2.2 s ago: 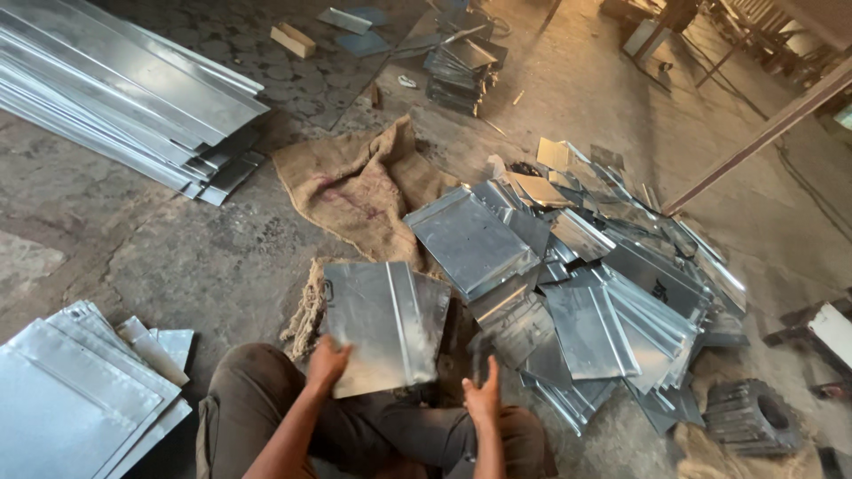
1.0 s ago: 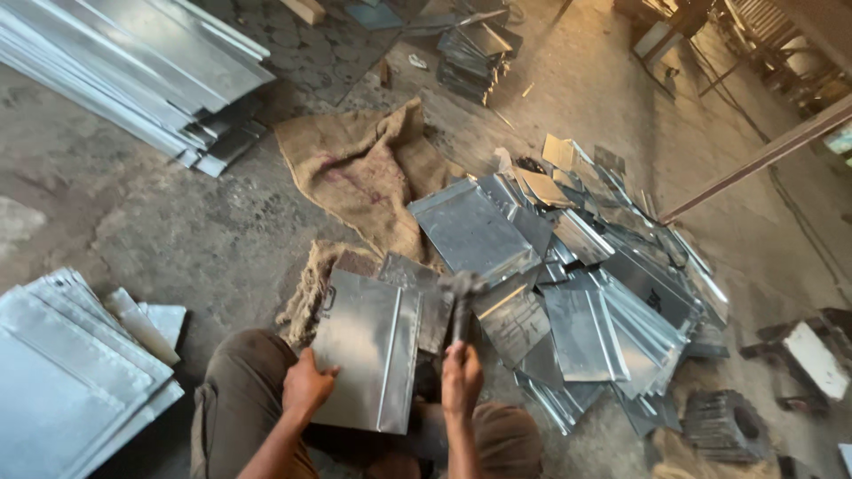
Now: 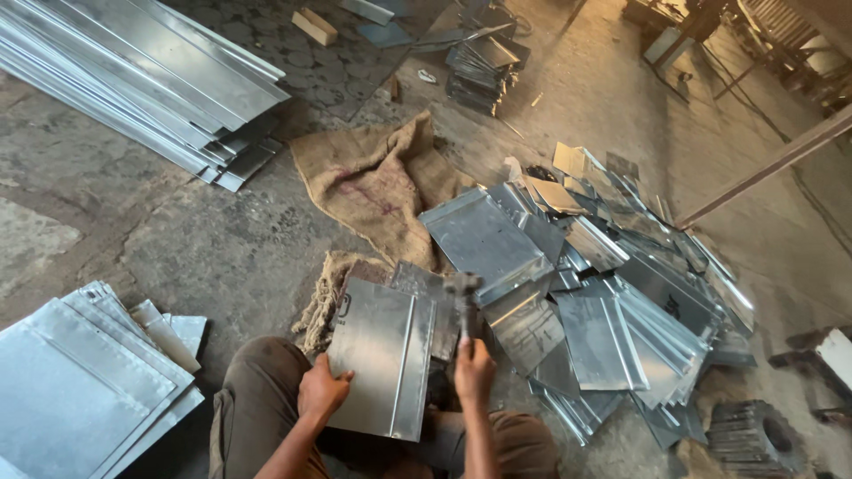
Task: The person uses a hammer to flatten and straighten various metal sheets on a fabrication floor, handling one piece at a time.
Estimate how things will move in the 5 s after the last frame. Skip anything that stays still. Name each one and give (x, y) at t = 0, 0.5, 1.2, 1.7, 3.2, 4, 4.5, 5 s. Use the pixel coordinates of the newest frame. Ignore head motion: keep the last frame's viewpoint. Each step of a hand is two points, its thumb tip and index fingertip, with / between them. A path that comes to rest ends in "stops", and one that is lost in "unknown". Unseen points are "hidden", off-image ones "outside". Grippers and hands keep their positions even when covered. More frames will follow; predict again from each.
ribbed metal sheet with black mark: (379, 359) (377, 350) (381, 347) (389, 338) (391, 332) (388, 310) (386, 297) (384, 291)
hammer: (467, 317) (463, 336) (479, 345) (498, 340) (469, 325) (458, 341) (460, 340) (453, 341)
left hand: (351, 369)/(329, 362) (351, 359)/(329, 352) (353, 359)/(328, 353) (364, 345)/(341, 341) (364, 340)/(342, 338) (363, 316)/(340, 314) (361, 307)/(339, 307) (360, 299)/(339, 300)
right hand: (464, 334)/(463, 342) (467, 352)/(459, 370) (487, 366)/(465, 379) (479, 366)/(474, 373) (460, 349)/(461, 344) (460, 359)/(457, 356) (456, 361)/(455, 365) (452, 361)/(448, 365)

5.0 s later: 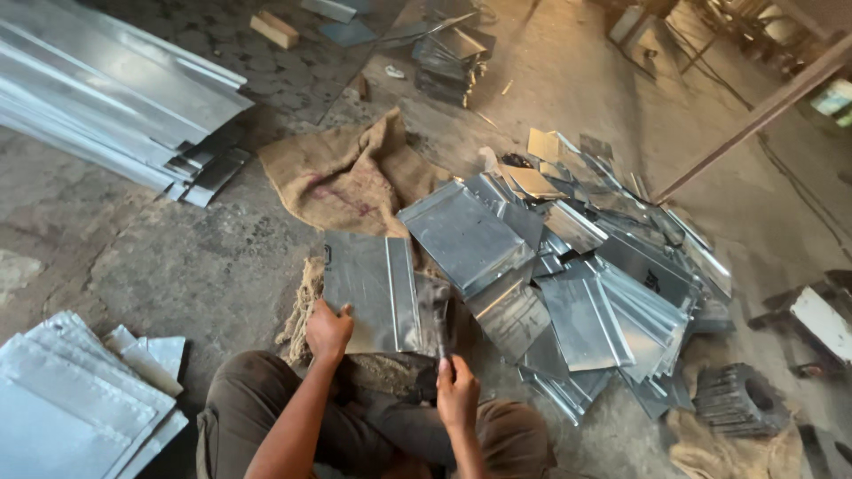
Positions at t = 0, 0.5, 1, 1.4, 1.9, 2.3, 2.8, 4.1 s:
ribbed metal sheet with black mark: (370, 293) (372, 282) (366, 277) (368, 279) (368, 286) (393, 353) (396, 357) (390, 364)
hammer: (443, 335) (448, 326) (466, 328) (446, 346) (446, 344) (440, 348) (431, 355) (428, 331)
left hand: (347, 304)/(326, 308) (347, 297)/(326, 302) (344, 289)/(324, 296) (344, 290)/(324, 296) (346, 302)/(321, 302) (370, 371)/(345, 371) (374, 352)/(365, 346) (366, 357)/(346, 361)
right hand: (444, 356)/(442, 359) (446, 356)/(445, 359) (462, 359)/(463, 355) (446, 364)/(452, 362) (449, 364)/(447, 388) (439, 373)/(439, 386) (430, 370)/(428, 377) (442, 336)/(441, 346)

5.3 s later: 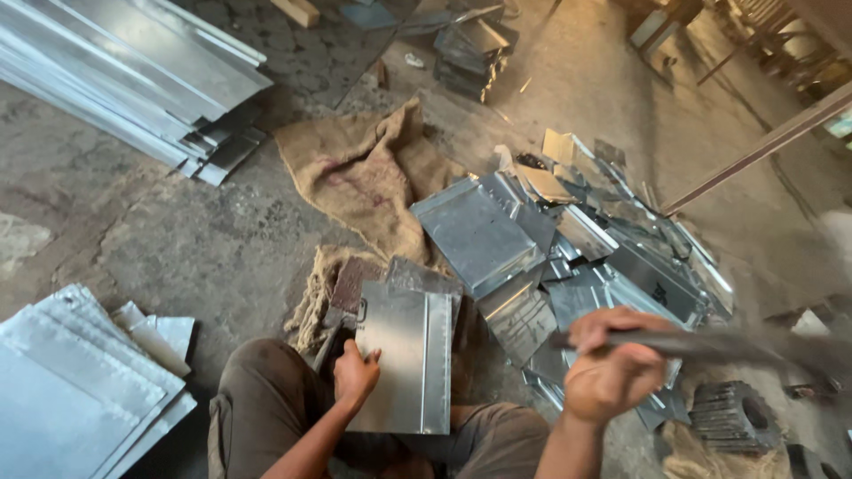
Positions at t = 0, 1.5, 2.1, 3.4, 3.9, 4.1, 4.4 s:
hammer: (706, 346) (693, 339) (518, 314) (469, 313) (492, 325) (479, 323) (448, 330)
right hand: (638, 357)/(611, 328) (616, 363)/(592, 351) (508, 356)/(494, 362) (468, 358)/(459, 361) (474, 365)/(467, 362) (460, 363)/(459, 363) (444, 367)/(444, 367)

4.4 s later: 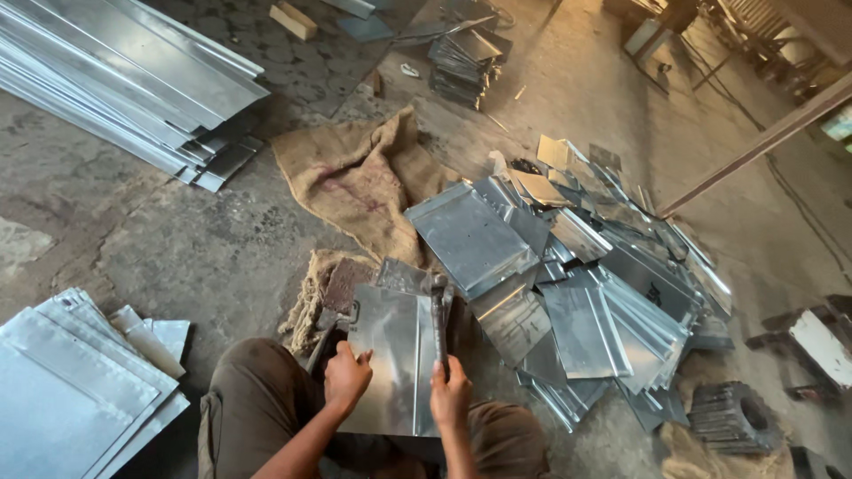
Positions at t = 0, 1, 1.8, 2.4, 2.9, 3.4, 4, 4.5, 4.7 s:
ribbed metal sheet with black mark: (395, 361) (400, 281) (389, 276) (396, 275) (388, 272) (390, 263) (389, 271) stops
hammer: (441, 329) (478, 343) (640, 348) (694, 328) (504, 294) (432, 336) (435, 353) (431, 348) (503, 310)
left hand: (367, 354)/(348, 358) (388, 289)/(350, 285) (375, 280)/(347, 292) (377, 278)/(354, 292) (369, 278)/(347, 291) (373, 273)/(349, 284) (371, 276)/(349, 288) stops
right hand: (437, 365)/(438, 366) (473, 357)/(464, 362) (614, 338)/(600, 316) (692, 337)/(658, 324) (497, 344)/(493, 349) (437, 360)/(440, 367) (447, 368)/(444, 376) (446, 366)/(445, 372) (493, 360)/(488, 354)

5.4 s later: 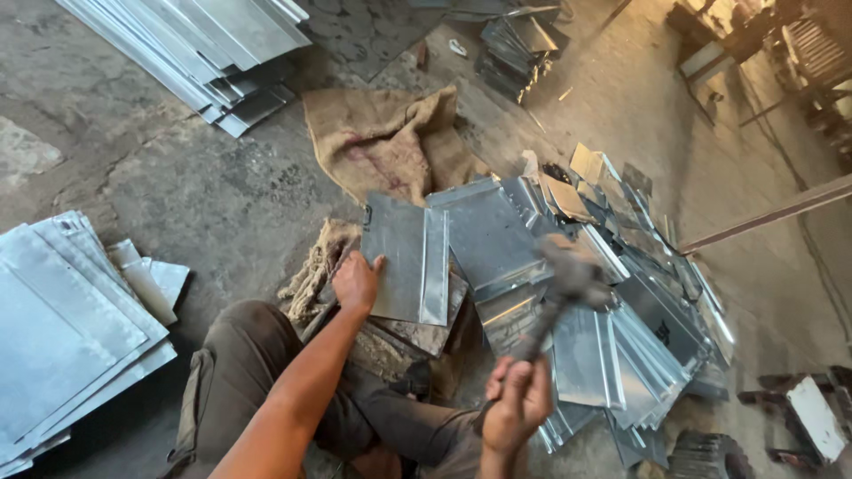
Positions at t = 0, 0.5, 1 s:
hammer: (543, 322) (474, 330) (444, 338)
right hand: (516, 364)/(512, 346) (470, 377)/(463, 369) (448, 366)/(449, 357)

